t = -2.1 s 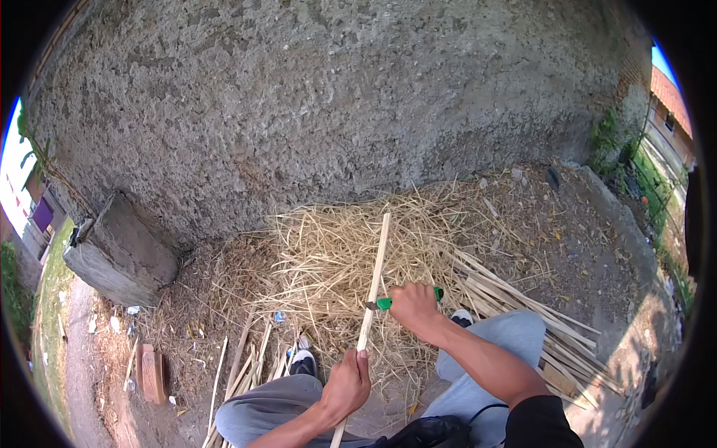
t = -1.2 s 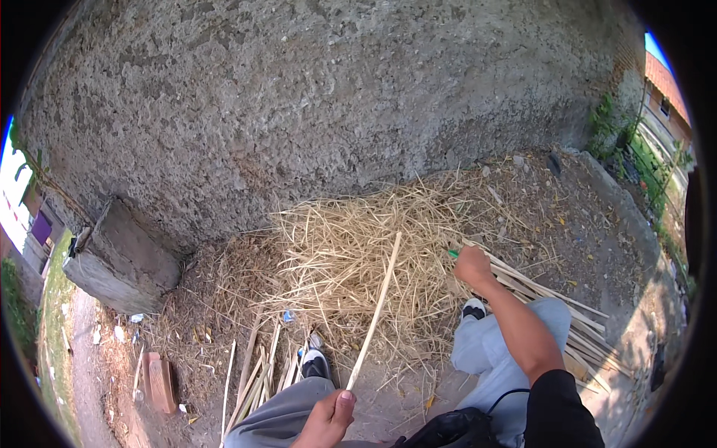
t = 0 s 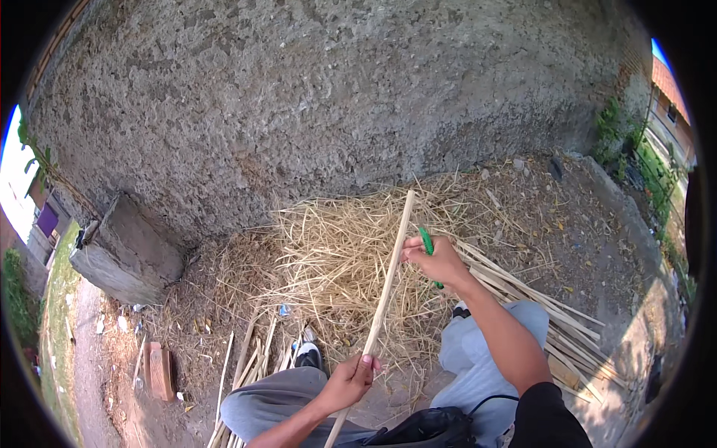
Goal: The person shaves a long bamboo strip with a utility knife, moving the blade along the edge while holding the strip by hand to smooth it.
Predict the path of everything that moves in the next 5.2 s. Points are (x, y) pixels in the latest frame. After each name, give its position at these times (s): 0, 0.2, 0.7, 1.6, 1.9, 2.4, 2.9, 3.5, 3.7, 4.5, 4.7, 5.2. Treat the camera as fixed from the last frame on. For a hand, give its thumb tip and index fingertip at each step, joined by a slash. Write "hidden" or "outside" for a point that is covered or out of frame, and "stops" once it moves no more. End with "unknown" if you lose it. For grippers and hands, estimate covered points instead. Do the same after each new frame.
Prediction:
long bamboo strip: (380, 314) (374, 314) (369, 314) (374, 341) (364, 335) (351, 318) (370, 333) (354, 329) (352, 321) (363, 331) (371, 326) (358, 310)
green utility knife: (429, 248) (403, 290) (396, 299) (423, 260) (442, 257) (381, 301) (410, 269) (434, 254) (424, 252) (415, 237) (442, 229) (423, 249)
left hand: (371, 358)/(380, 370) (367, 354)/(369, 363) (368, 345)/(364, 355) (365, 387)/(355, 394) (350, 382)/(344, 394) (346, 342)/(348, 363) (366, 363)/(365, 382) (338, 367)/(336, 387) (337, 360)/(335, 381) (348, 371)/(343, 392) (348, 372)/(345, 393) (343, 363)/(348, 376)
right hand: (410, 248)/(408, 253) (396, 289)/(402, 288) (396, 300)/(397, 300) (428, 257)/(429, 260) (443, 266)/(446, 263) (386, 301)/(385, 303) (416, 262)/(417, 268) (433, 264)/(438, 263) (405, 258)/(410, 260) (409, 235)/(413, 230) (428, 219)/(426, 222) (413, 253)/(423, 260)

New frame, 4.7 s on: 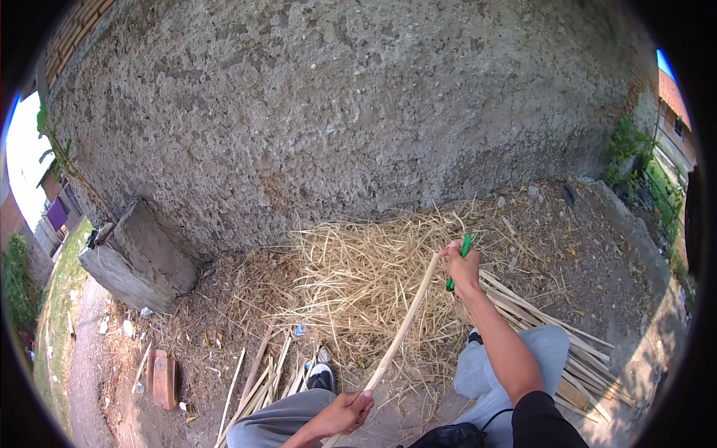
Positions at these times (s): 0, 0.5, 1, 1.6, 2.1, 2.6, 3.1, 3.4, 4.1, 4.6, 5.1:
long bamboo strip: (393, 348) (382, 332) (384, 338) (388, 359) (376, 351) (396, 353) (391, 349) (393, 360) (370, 352) (399, 365) (371, 346)
green utility knife: (462, 255) (443, 274) (416, 325) (431, 305) (447, 281) (438, 302) (434, 302) (444, 293) (411, 326) (466, 289) (433, 288)
left hand: (369, 393)/(363, 413) (365, 383)/(369, 397) (371, 373)/(375, 391) (375, 393)/(374, 408) (355, 393)/(356, 412) (372, 408)/(368, 408) (367, 409)/(363, 409) (368, 415)/(363, 416) (352, 393)/(355, 406) (359, 423)/(357, 427) (347, 392)/(353, 408)
right hand: (449, 245)/(447, 248) (434, 278)/(443, 285) (417, 327)/(420, 329) (428, 307)/(430, 312) (448, 292)/(451, 292) (439, 303)/(439, 302) (437, 304)/(437, 304) (439, 294)/(441, 297) (415, 329)/(413, 328) (462, 290)/(463, 290) (418, 273)/(414, 291)

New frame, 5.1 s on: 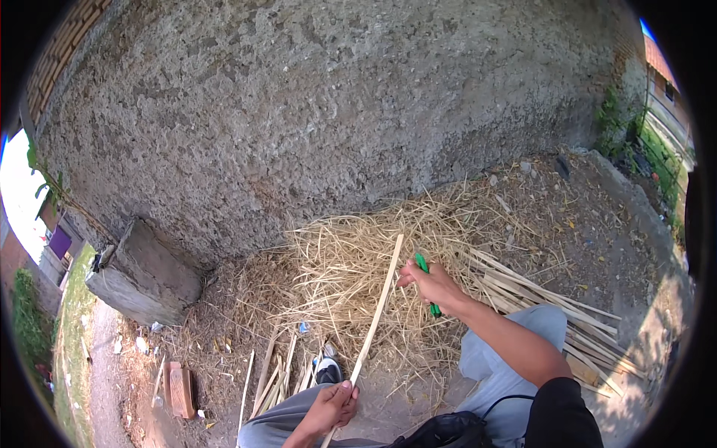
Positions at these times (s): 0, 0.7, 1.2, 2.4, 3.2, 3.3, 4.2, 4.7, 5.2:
long bamboo strip: (369, 337) (396, 310) (401, 316) (380, 326) (368, 353) (365, 350) (386, 339) (385, 350) (369, 346)
green utility knife: (426, 276) (435, 262) (440, 268) (404, 309) (448, 265) (431, 275) (410, 322) (468, 259) (411, 304)
left hand: (348, 383)/(356, 398) (385, 333)/(398, 346) (385, 340)/(396, 353) (377, 319)/(383, 335) (360, 369)/(362, 387) (358, 361)/(362, 378) (393, 360)/(384, 364) (379, 392)/(364, 395) (366, 354)/(368, 358)
right hand: (409, 262)/(407, 279) (408, 263)/(414, 271) (408, 273)/(418, 278) (400, 309)/(408, 311) (450, 270)/(455, 272) (432, 282)/(436, 283) (411, 320)/(413, 320) (465, 264)/(470, 266) (405, 308)/(414, 312)

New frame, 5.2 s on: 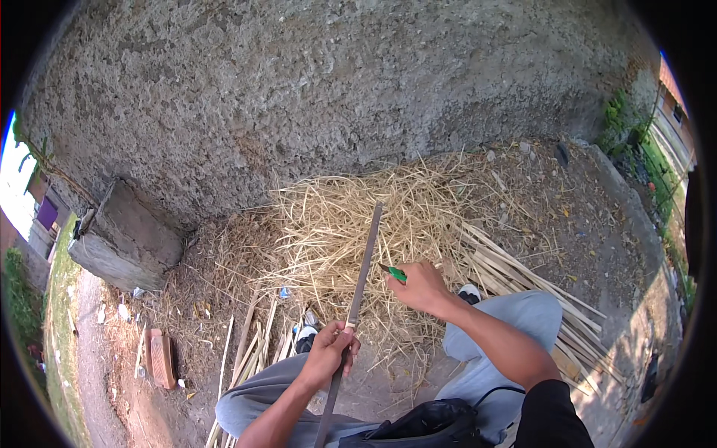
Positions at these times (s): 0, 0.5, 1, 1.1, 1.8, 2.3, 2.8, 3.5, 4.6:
long bamboo strip: (353, 319) (364, 320) (363, 323) (362, 323) (371, 315) (393, 338) (361, 329) (376, 327) (245, 94)
green utility knife: (400, 276) (397, 289) (396, 289) (395, 292) (403, 291) (469, 244) (437, 235) (441, 240) (428, 273)
left hand: (349, 329)/(352, 333) (357, 326)/(367, 337) (356, 331)/(370, 336) (356, 330)/(370, 338) (363, 325)/(369, 342) (360, 368)/(363, 387) (351, 367)/(345, 366) (361, 378)/(354, 363) (301, 195)/(292, 140)
right hand: (393, 280)/(403, 284) (394, 293)/(400, 293) (395, 294)/(399, 293) (393, 295)/(397, 294) (404, 288)/(408, 288) (458, 243)/(458, 245) (417, 240)/(417, 243) (425, 232)/(425, 226) (401, 269)/(400, 267)

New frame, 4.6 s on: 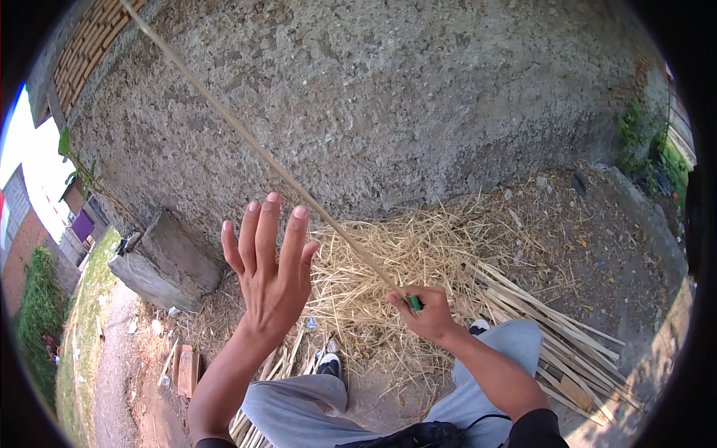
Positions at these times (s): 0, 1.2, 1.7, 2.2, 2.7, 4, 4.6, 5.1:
long bamboo strip: (272, 162) (400, 272) (388, 285) (384, 282) (382, 282) (380, 282) (377, 283) (386, 282)
green utility knife: (414, 302) (416, 314) (403, 323) (411, 291) (387, 334) (387, 313) (385, 296) (410, 291)
left hand: (304, 241)/(294, 210) (377, 359)/(383, 373) (369, 363)/(375, 377) (367, 348)/(372, 366) (365, 347)/(370, 365) (363, 348)/(367, 368) (357, 347)/(361, 364) (374, 346)/(380, 361)
right hand: (392, 299)/(392, 297) (391, 315)/(398, 322) (381, 325)/(389, 331) (408, 303)/(413, 299) (387, 339)/(390, 328) (388, 317)/(392, 306) (386, 303)/(392, 296) (418, 294)/(419, 291)

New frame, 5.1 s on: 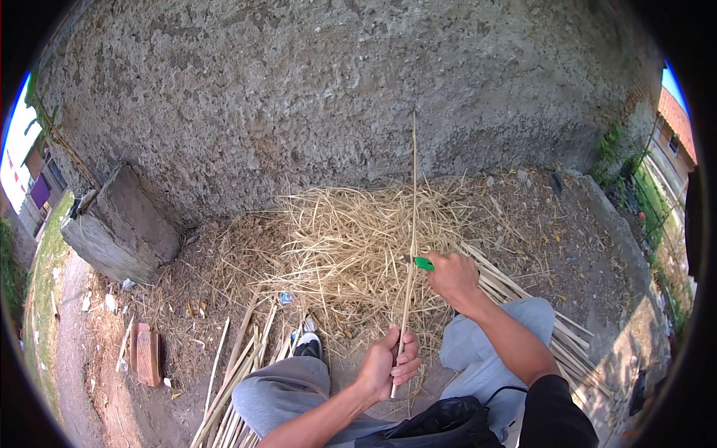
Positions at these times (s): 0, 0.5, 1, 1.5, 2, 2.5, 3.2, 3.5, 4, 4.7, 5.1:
long bamboo strip: (413, 252) (448, 268) (409, 211) (417, 207) (415, 216) (410, 213) (433, 217) (443, 207) (456, 195) (473, 203) (475, 201)
green utility knife: (425, 264) (479, 224) (456, 244) (423, 261) (431, 255) (429, 259) (453, 232) (453, 235) (463, 230) (497, 214) (502, 213)
left hand: (397, 325)/(408, 341) (433, 330)/(441, 354) (391, 322)/(397, 346) (405, 322)/(404, 349) (413, 320)/(408, 350) (399, 322)/(396, 337) (400, 332)/(373, 311) (397, 313)/(377, 287) (384, 312)/(375, 299) (347, 287)/(334, 268) (327, 277)/(309, 259)
right hand: (433, 267)/(433, 265) (478, 231)/(478, 231) (439, 243)/(460, 255) (430, 263)/(428, 261) (437, 251)/(437, 250) (425, 266)/(430, 267) (431, 233)/(429, 240) (431, 236)/(429, 240) (442, 220)/(431, 214) (478, 198)/(470, 194) (487, 195)/(480, 190)

